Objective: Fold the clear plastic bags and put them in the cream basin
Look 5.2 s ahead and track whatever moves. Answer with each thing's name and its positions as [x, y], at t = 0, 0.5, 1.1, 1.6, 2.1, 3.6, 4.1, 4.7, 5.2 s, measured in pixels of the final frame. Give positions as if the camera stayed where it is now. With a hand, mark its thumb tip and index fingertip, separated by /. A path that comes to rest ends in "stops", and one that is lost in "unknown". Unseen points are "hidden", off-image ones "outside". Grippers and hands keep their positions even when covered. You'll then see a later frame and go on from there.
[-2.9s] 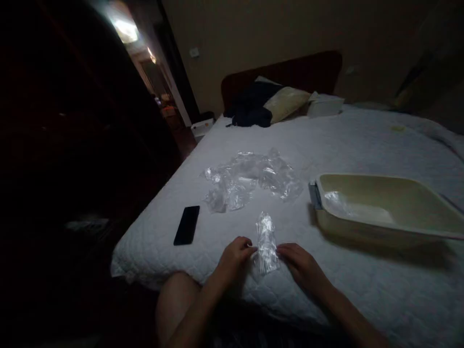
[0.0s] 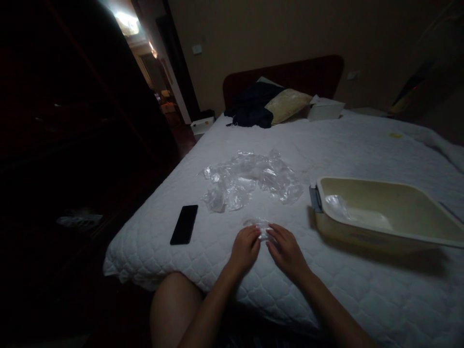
clear plastic bag: [262, 230] [264, 235] [269, 238] [281, 234] [366, 190] [334, 202] [324, 207] [331, 204] [339, 208]
left hand: [258, 240]/[263, 233] [264, 244]/[260, 229] [263, 237]/[261, 239] [265, 245]/[263, 239] [264, 243]/[262, 243] stops
right hand: [271, 243]/[266, 232] [275, 234]/[272, 234] [279, 232]/[277, 226] [292, 231]/[293, 227] [390, 188]/[390, 182] [338, 201]/[331, 197] [328, 217]/[320, 206] [328, 200]/[327, 201] [277, 219]/[271, 211]

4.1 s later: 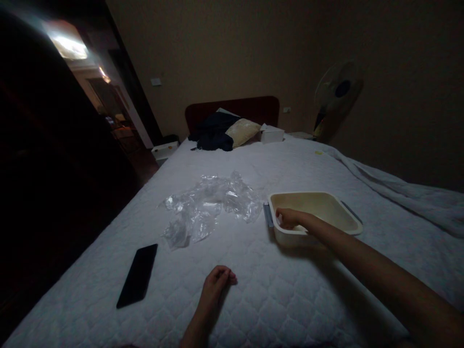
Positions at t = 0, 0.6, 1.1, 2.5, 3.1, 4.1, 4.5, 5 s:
clear plastic bag: [202, 225] [202, 225] [202, 225] [200, 227] [215, 235] [218, 238] stops
left hand: [230, 270]/[230, 273] [230, 270]/[230, 273] [229, 270]/[229, 272] [199, 259]/[201, 251] [200, 259]/[201, 252] [152, 264]/[135, 263] [151, 263]/[134, 261] [115, 293]/[121, 281]
right hand: [283, 228]/[277, 219] [279, 213]/[279, 215] [240, 241]/[233, 234] [215, 233]/[213, 230] [231, 230]/[231, 232] [231, 235]/[235, 221] [230, 235]/[234, 222] [233, 232]/[234, 225]

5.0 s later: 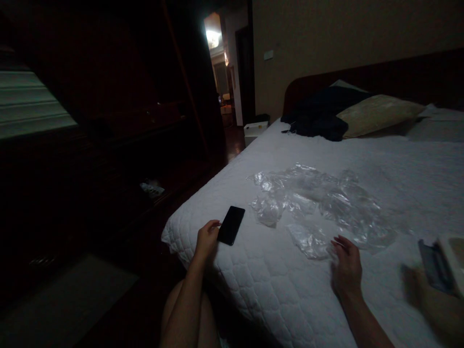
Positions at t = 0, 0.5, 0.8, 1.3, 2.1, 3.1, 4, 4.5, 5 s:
left hand: [217, 228]/[221, 222] [216, 234]/[224, 230] [219, 233]/[225, 220] [216, 230]/[221, 220] [242, 218]/[243, 207] [237, 221]/[238, 211] [215, 235]/[221, 230] [213, 237]/[219, 232] [215, 238]/[222, 236]

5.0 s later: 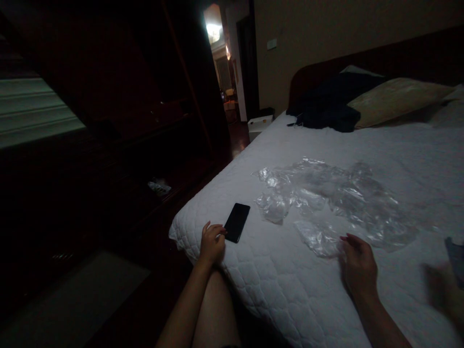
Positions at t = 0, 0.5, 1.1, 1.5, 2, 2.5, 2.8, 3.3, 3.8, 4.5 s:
left hand: [220, 235]/[227, 233] [229, 240]/[237, 237] [220, 235]/[227, 232] [227, 239]/[234, 235] [217, 235]/[224, 231] [228, 240]/[235, 235] [243, 253]/[251, 247] [225, 239]/[230, 238] [222, 235]/[229, 230] [221, 234]/[221, 220]

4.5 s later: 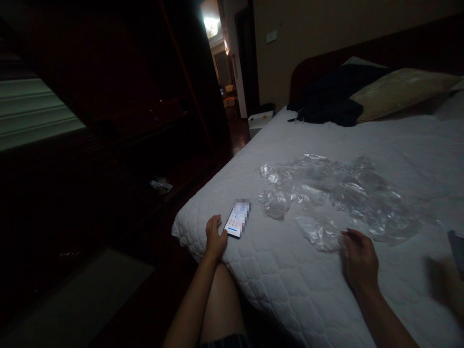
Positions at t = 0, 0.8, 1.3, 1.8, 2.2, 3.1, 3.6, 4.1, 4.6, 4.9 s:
clear plastic bag: [320, 233] [320, 233] [320, 232] [320, 227] [333, 240] [350, 258] [348, 260] [334, 255] [333, 262] [334, 257]
clear plastic bag: hidden hidden hidden hidden [312, 228] [287, 215] [287, 191] [293, 191] stops
left hand: [223, 231]/[222, 217] [224, 223]/[223, 216] [317, 258]/[317, 239] [309, 241]/[315, 234] [299, 234]/[301, 229] [280, 218]/[278, 218] [294, 198]/[291, 196] [329, 259]/[327, 268] [328, 259]/[324, 261] [309, 245]/[308, 249]
right hand: [345, 237]/[347, 229] [345, 237]/[347, 230] [345, 238]/[347, 232] [346, 241]/[342, 236] [375, 253]/[367, 246] [405, 266]/[386, 256] [395, 261]/[380, 254] [410, 270]/[376, 256] [348, 267]/[348, 272] [385, 266]/[377, 266]

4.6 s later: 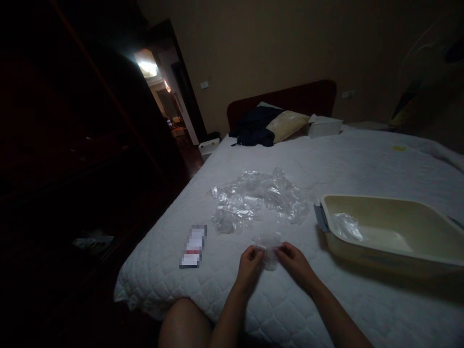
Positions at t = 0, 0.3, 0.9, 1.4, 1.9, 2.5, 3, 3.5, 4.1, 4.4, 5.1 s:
clear plastic bag: [269, 251] [269, 248] [270, 263] [275, 274] [276, 272] [278, 271] [270, 269] [262, 263] [275, 281] [267, 265] [268, 268]
left hand: [264, 251]/[263, 254] [250, 245]/[251, 249] [266, 256]/[268, 255] [270, 263]/[272, 255] [267, 259]/[266, 248] [266, 256]/[265, 247] [258, 254]/[251, 244] [226, 251]/[223, 250] [277, 248]/[272, 253] [257, 228]/[254, 233] [252, 231]/[250, 235]
right hand: [276, 250]/[278, 255] [293, 240]/[292, 242] [294, 241]/[289, 235] [285, 246]/[279, 252] [280, 255]/[278, 259] [303, 243]/[281, 244] [281, 245]/[281, 248] [287, 244]/[286, 242] [288, 248]/[286, 246] [297, 236]/[284, 234] [290, 243]/[288, 246]

